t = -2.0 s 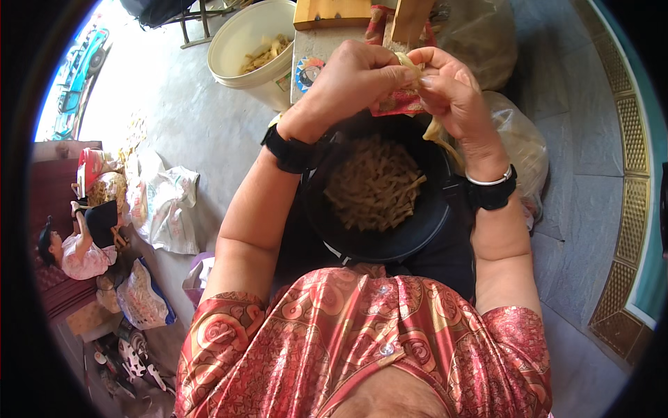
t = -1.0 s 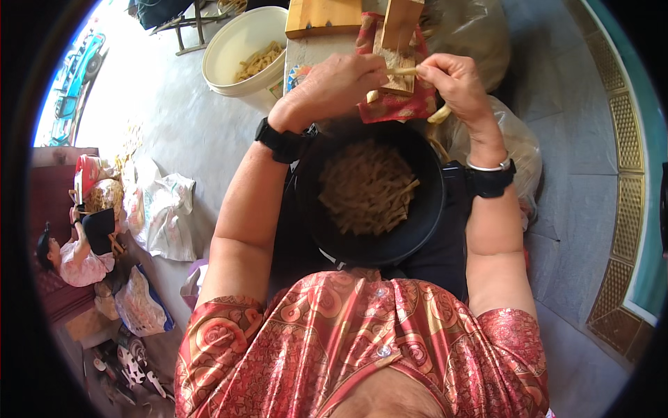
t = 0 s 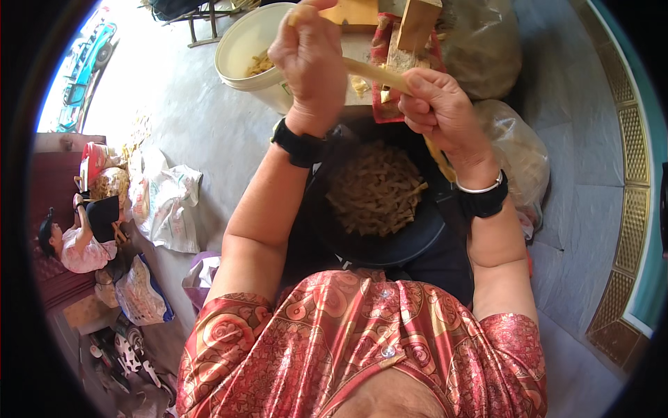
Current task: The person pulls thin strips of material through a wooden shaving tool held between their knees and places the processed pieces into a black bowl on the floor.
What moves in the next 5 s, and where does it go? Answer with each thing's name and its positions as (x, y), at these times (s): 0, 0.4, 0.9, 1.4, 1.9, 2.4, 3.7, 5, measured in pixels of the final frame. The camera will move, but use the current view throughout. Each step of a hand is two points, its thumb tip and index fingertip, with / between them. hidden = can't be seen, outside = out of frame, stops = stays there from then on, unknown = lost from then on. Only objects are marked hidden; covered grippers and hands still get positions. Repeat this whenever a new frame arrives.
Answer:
long pale yellow strip: (384, 76) (419, 66) (417, 107) (420, 92) (432, 76) (423, 97) (395, 76) (416, 80)
left hand: (309, 12)/(332, 15) (415, 78)/(430, 64) (381, 74)/(387, 79) (407, 78)/(400, 71) (382, 48)/(362, 74) (412, 106)/(401, 109) (366, 35)/(382, 19) (400, 72)/(395, 68)
right hand: (410, 75)/(395, 88) (421, 68)/(404, 75) (402, 89)/(409, 105) (427, 72)/(419, 76) (458, 76)/(446, 80) (431, 89)/(430, 98) (410, 80)/(390, 92) (429, 71)/(422, 73)

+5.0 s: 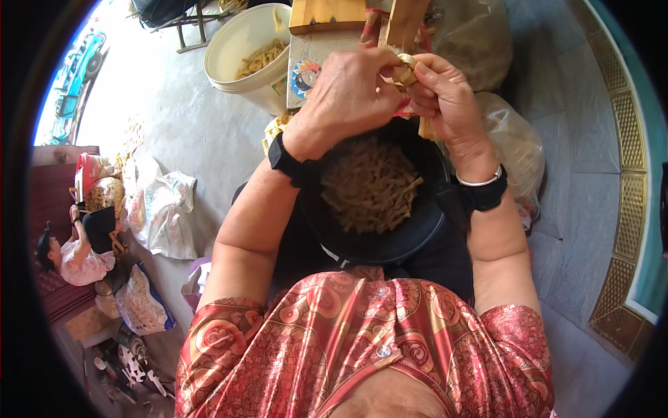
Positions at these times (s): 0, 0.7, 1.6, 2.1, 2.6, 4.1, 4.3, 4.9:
long pale yellow strip: (407, 73) (408, 84) (402, 69) (388, 78) (415, 133) (425, 75) (428, 78) (418, 81)
left hand: (390, 65)/(385, 62) (392, 85)/(382, 82) (411, 69)/(411, 87) (321, 17)/(348, 22) (393, 79)/(401, 65) (385, 55)/(364, 87) (382, 67)/(367, 89) (397, 85)/(387, 89)
right hand: (420, 63)/(412, 66) (416, 81)/(415, 89) (403, 65)/(396, 78) (400, 70)/(389, 92) (413, 65)/(403, 87) (436, 73)/(430, 83) (438, 77)/(435, 87) (426, 78)/(429, 90)

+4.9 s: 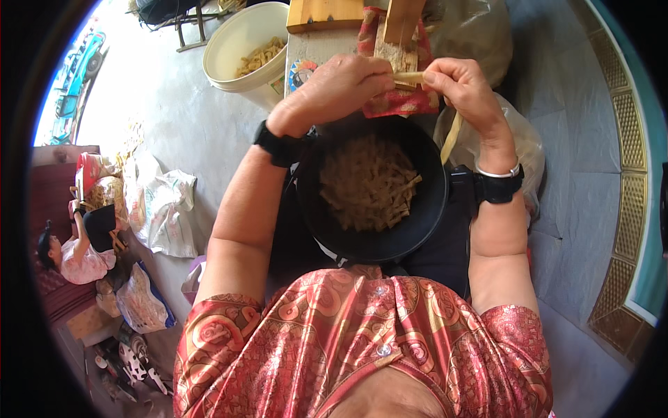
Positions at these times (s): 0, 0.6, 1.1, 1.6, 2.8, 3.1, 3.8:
long pale yellow strip: (415, 78) (402, 41) (411, 143) (396, 61) (401, 85) (399, 67) (416, 67)
left hand: (394, 83)/(384, 86) (386, 44)/(376, 41) (402, 59)/(412, 70) (388, 55)/(379, 42) (387, 83)/(388, 82) (382, 64)/(378, 66) (379, 49)/(370, 66)
right hand: (424, 75)/(427, 87) (411, 40)/(412, 47) (404, 65)/(400, 85) (392, 73)/(389, 87) (401, 93)/(399, 94) (418, 69)/(409, 73) (446, 65)/(432, 76)

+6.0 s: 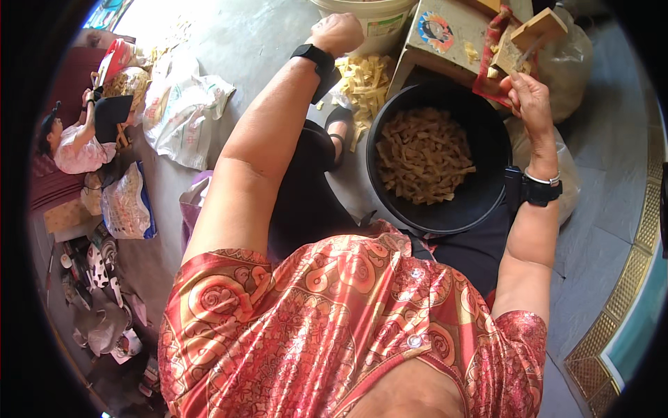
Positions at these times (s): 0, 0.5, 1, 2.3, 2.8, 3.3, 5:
bunch of pale yellow strips: hidden hidden (499, 210) (551, 220) (557, 201) (561, 182) (569, 275)
left hand: (360, 31)/(349, 35) (410, 11)/(404, 12) (439, 63)/(431, 67) (458, 117)/(451, 120) (460, 111)/(453, 114) (464, 128)/(456, 130) (639, 191)/(635, 169)
right hand: (511, 72)/(502, 85) (584, 214)/(577, 208) (501, 222)/(500, 222) (572, 230)/(573, 222) unknown

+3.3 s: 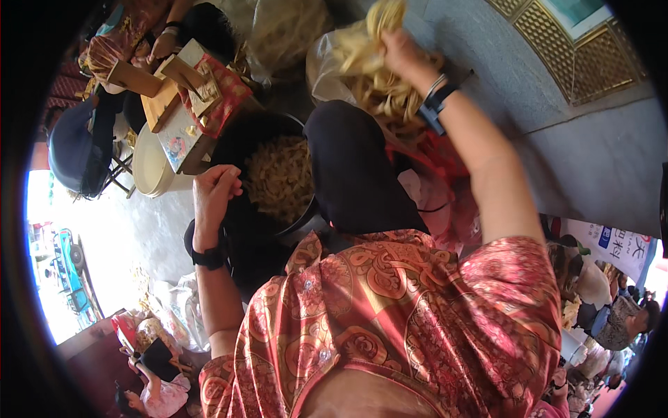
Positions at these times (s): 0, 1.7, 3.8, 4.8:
bunch of pale yellow strips: (378, 44) (366, 122) (377, 66) (377, 66)
long pale yellow strip: hidden (329, 79) (201, 142) (158, 115)
left hand: (233, 168)/(238, 171) (160, 70)/(198, 26) (97, 146)/(104, 149) (154, 113)/(169, 107)
right hand: (385, 46)/(379, 39) (177, 16)/(192, 23) (173, 5)/outside (178, 120)/(189, 133)

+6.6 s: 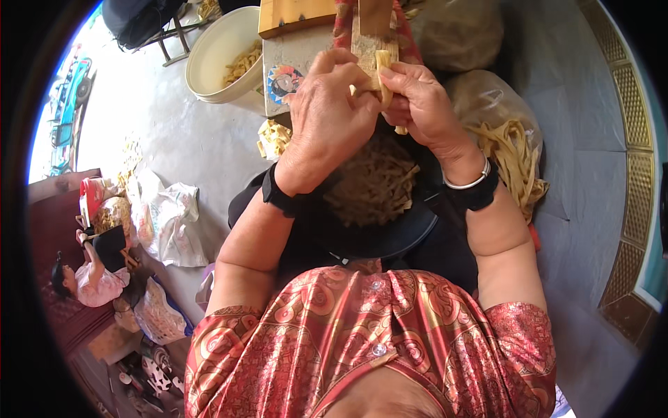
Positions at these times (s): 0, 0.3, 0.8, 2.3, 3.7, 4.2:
long pale yellow strip: (384, 78) (377, 100) (379, 100) (382, 56) (370, 62) (369, 84)
left hand: (355, 90)/(355, 83) (355, 93)/(361, 92) (369, 91)/(364, 93) (362, 62)/(353, 64) (366, 71)/(373, 51) (352, 76)/(360, 79)
right hand: (375, 70)/(365, 88) (377, 83)/(378, 100) (388, 94)/(378, 96) (398, 55)/(402, 64) (366, 74)/(363, 73) (372, 85)/(371, 94)

